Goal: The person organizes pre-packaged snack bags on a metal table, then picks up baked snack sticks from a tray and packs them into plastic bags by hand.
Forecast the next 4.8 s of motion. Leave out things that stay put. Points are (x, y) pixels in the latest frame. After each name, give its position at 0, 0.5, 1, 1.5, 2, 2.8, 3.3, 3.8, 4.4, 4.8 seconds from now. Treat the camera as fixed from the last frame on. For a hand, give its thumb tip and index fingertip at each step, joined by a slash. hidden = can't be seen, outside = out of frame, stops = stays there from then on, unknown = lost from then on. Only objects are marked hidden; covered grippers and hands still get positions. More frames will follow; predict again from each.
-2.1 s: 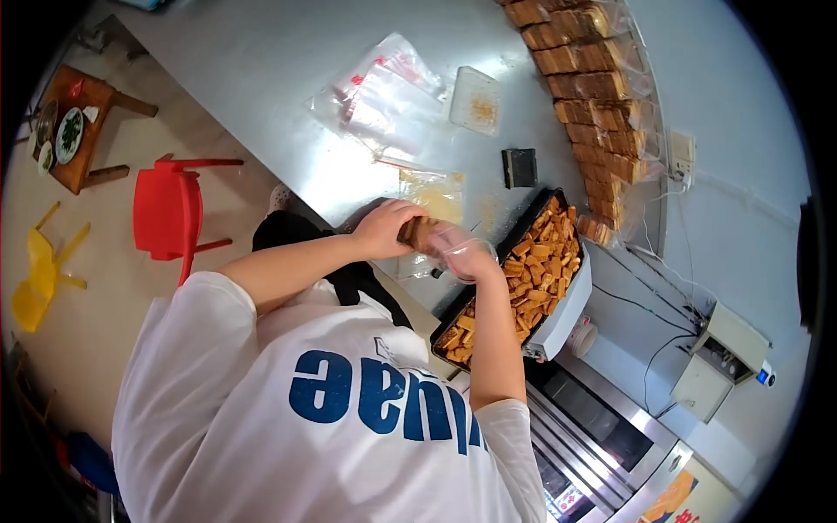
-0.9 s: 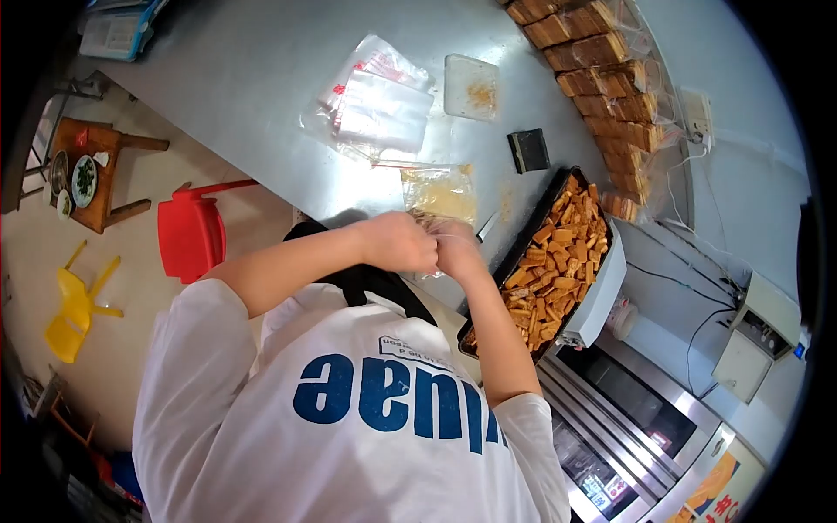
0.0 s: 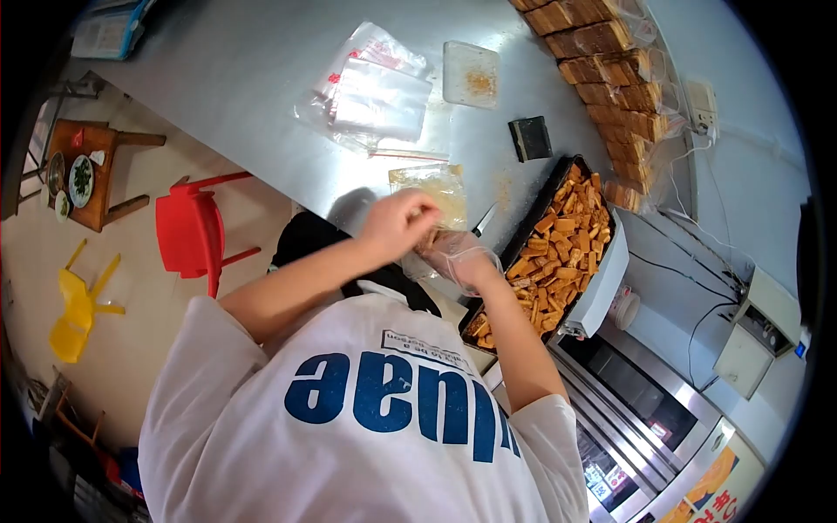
clear zip bag of snack sticks: (437, 245) (429, 239) (431, 239) (434, 229) (428, 239) (451, 239) (466, 239) (494, 252) (496, 258) (502, 260)
left hand: (433, 228)/(426, 225) (410, 254)/(412, 253) (408, 250)/(410, 253) (436, 276)/(441, 267) (451, 314)/(436, 298) (463, 304)/(453, 295) (465, 280)/(466, 277) (449, 310)/(461, 282) (466, 300)/(464, 299) (470, 304)/(470, 304)
right hand: (428, 258)/(432, 251) (423, 252)/(433, 259) (420, 253)/(431, 256) (422, 256)/(430, 254) (430, 261)/(432, 260) (423, 254)/(422, 248) (440, 246)/(440, 247) (553, 278)/(554, 286) (556, 286)/(560, 294) (567, 280)/(567, 285)

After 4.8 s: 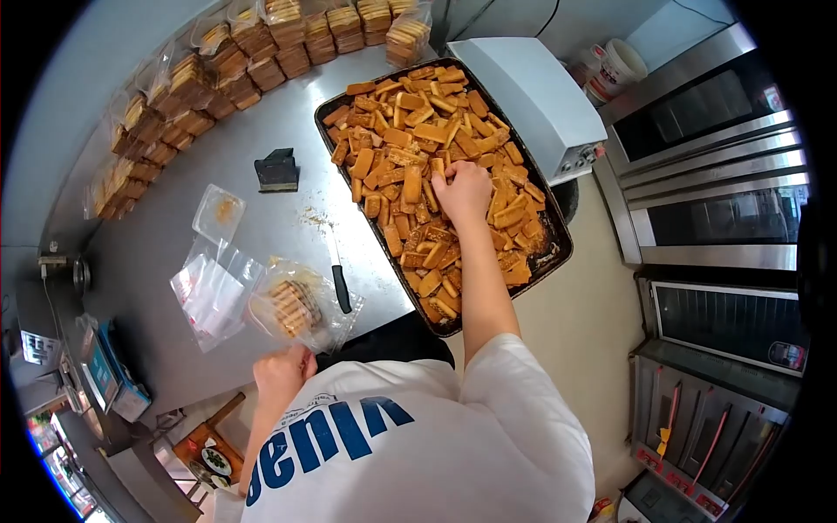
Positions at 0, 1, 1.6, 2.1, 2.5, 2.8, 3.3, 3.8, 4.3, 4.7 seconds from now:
clear zip bag of snack sticks: (289, 307) (284, 310) (279, 314) (261, 328) (248, 334) (245, 343) (243, 344) (238, 348) (237, 352) (251, 339)
handful of baked snack sticks: (439, 170) (470, 155) (485, 220) (360, 274) (310, 321) (306, 318) (308, 316) (302, 306) (243, 344) hidden
left hand: (310, 358)/(302, 361) (305, 364)/(297, 370) (286, 364)/(278, 370) (277, 363)/(271, 370) (260, 370)/(256, 378) (266, 382)/(260, 390) (265, 383)/(260, 390) (259, 388)/(255, 392) (258, 383)/(253, 387) (254, 367)/(252, 366)
right hand: (437, 178)/(450, 178) (462, 160)/(485, 145) (481, 242)/(487, 215) (365, 299)/(358, 271) (325, 334)/(317, 316) (321, 328)/(308, 305) (318, 328)/(307, 301) (309, 328)/(303, 306) (256, 365)/(238, 331) (277, 337)/(274, 330)

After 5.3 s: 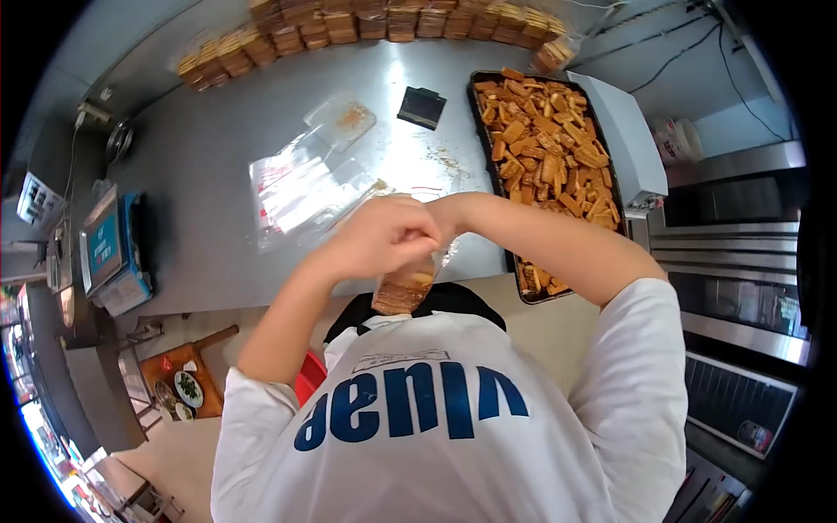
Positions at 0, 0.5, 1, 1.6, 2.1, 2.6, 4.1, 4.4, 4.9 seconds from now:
clear zip bag of snack sticks: (404, 281) (437, 263) (429, 250) (435, 247) (430, 250) (424, 251) (433, 247) (428, 249) (422, 251)
baked snack stick: hidden hidden (589, 230) (555, 216) (444, 244) hidden hidden hidden hidden
baked snack stick: hidden hidden hidden hidden hidden hidden (489, 230) (434, 242) hidden
left hand: (421, 238)/(422, 230) (414, 291)/(433, 242) (415, 277)/(403, 240) stops
right hand: (406, 271)/(404, 266) (454, 283)/(449, 274) (588, 236)/(594, 228) (561, 219)/(547, 208) (439, 248)/(443, 248) (424, 253)/(440, 247) (491, 237)/(488, 227) (438, 253)/(449, 256) (419, 259)/(440, 262)

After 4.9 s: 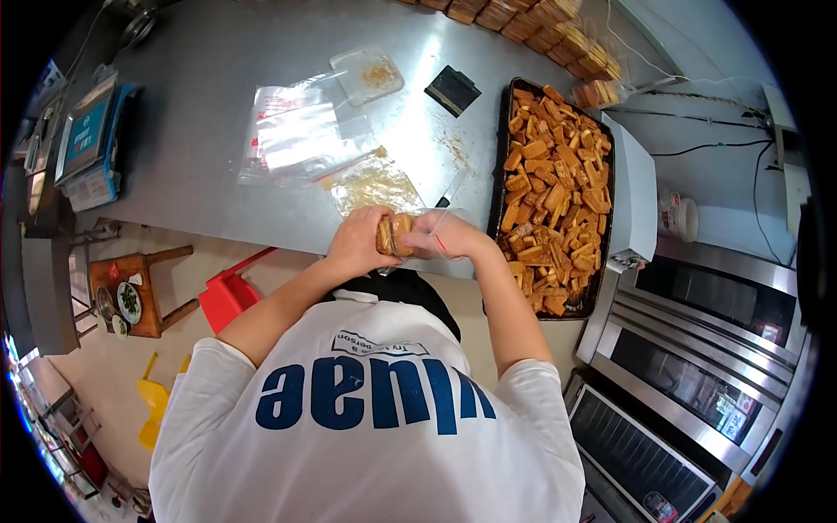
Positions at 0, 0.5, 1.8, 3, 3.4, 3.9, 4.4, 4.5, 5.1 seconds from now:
clear zip bag of snack sticks: (407, 235) hidden (413, 237) (421, 236) (442, 233) (442, 228) (394, 193) (390, 197) (379, 207)
left hand: (397, 261)/(390, 214) (464, 262)/(442, 243) (402, 253)/(404, 216) (407, 254)/(417, 212) (412, 253)/(424, 212) (413, 247)/(423, 206) (391, 221)/(375, 184) (383, 226)/(368, 186) (377, 233)/(364, 190)
right hand: (402, 242)/(421, 252) (406, 243)/(407, 233) (419, 236)/(412, 241) (415, 224)/(413, 228) (412, 228)/(410, 232) (410, 224)/(410, 229) (490, 248)/(488, 249) (501, 250)/(501, 254) (588, 262)/(590, 262)

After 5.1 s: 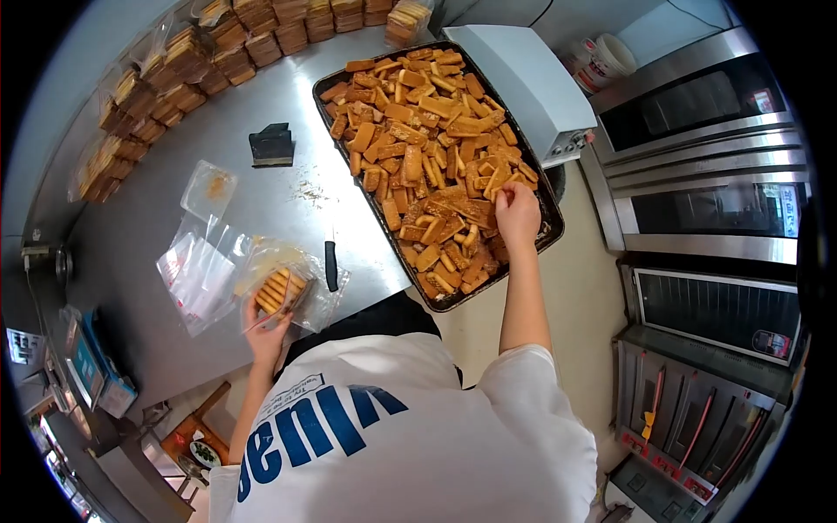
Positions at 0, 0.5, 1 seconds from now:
right hand: (501, 192)/(505, 189) (520, 190)/(527, 191) (507, 129)/(511, 124)

